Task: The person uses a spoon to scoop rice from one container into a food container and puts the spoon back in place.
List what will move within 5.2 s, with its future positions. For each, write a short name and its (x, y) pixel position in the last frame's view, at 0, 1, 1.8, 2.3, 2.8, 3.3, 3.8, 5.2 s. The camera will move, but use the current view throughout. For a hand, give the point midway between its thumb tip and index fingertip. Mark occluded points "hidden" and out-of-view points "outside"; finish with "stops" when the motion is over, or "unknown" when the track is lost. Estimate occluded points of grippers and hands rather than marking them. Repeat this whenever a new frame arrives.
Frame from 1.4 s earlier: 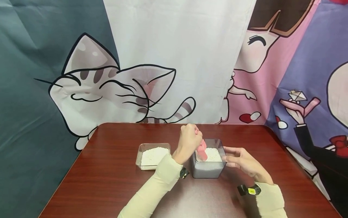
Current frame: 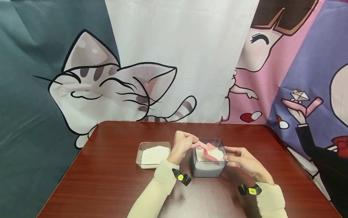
pink plastic scoop: (209, 151) (207, 146) (195, 143) (176, 137) (161, 139) (149, 141) (145, 143) (152, 142)
left hand: (198, 141) (190, 140) (174, 140) (154, 136) (139, 136) (129, 137) (126, 138) (138, 133)

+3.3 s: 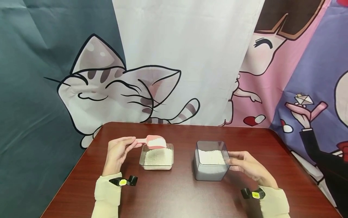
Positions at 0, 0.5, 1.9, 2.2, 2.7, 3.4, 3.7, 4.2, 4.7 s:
pink plastic scoop: (153, 142) (149, 144) (155, 142) (178, 139) (204, 144) (207, 154) (209, 154) (213, 154) (214, 154)
left hand: (134, 138) (131, 139) (142, 133) (164, 129) (198, 131) (203, 143) (205, 145) stops

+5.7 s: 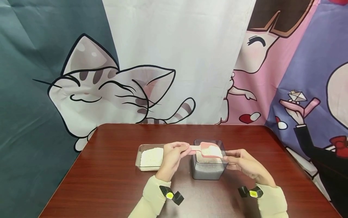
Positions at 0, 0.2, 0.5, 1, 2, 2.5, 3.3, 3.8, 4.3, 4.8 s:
pink plastic scoop: (207, 150) (204, 150) (199, 151) (180, 147) (140, 149) (136, 149) (137, 145) (156, 139) (189, 137) (201, 148)
left hand: (189, 146) (185, 147) (179, 148) (160, 145) (121, 144) (117, 141) (122, 138) (139, 130) (178, 125) (199, 138)

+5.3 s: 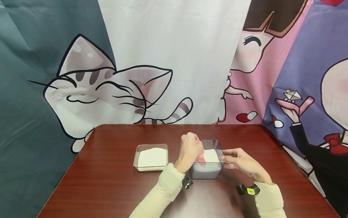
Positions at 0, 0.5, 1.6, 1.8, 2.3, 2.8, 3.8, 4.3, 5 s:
pink plastic scoop: (201, 155) (203, 152) (207, 151) (207, 151) (205, 149) (197, 148) (164, 138) (147, 143) (137, 146)
left hand: (198, 145) (196, 143) (192, 145) (191, 144) (187, 144) (178, 144) (144, 137) (126, 139) (119, 140)

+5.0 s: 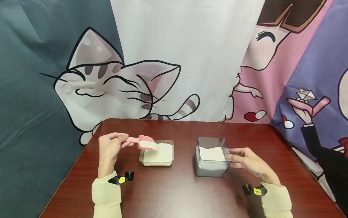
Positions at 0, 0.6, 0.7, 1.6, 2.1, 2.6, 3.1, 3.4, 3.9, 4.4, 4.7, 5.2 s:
pink plastic scoop: (144, 142) (143, 140) (143, 139) (159, 138) (187, 135) (203, 136) (206, 150) (209, 152) (212, 151) stops
left hand: (126, 135) (128, 132) (129, 132) (142, 131) (178, 122) (200, 125) (202, 138) (206, 143) (206, 143) (204, 143) (202, 143) (199, 143)

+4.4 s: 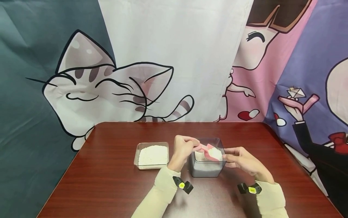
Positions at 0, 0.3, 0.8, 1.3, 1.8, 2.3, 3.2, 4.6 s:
pink plastic scoop: (208, 151) (209, 151) (208, 150) (206, 148) (204, 146) (197, 146) (164, 143) (130, 152)
left hand: (199, 143) (196, 143) (193, 144) (189, 144) (185, 144) (178, 144) (142, 144) (111, 146)

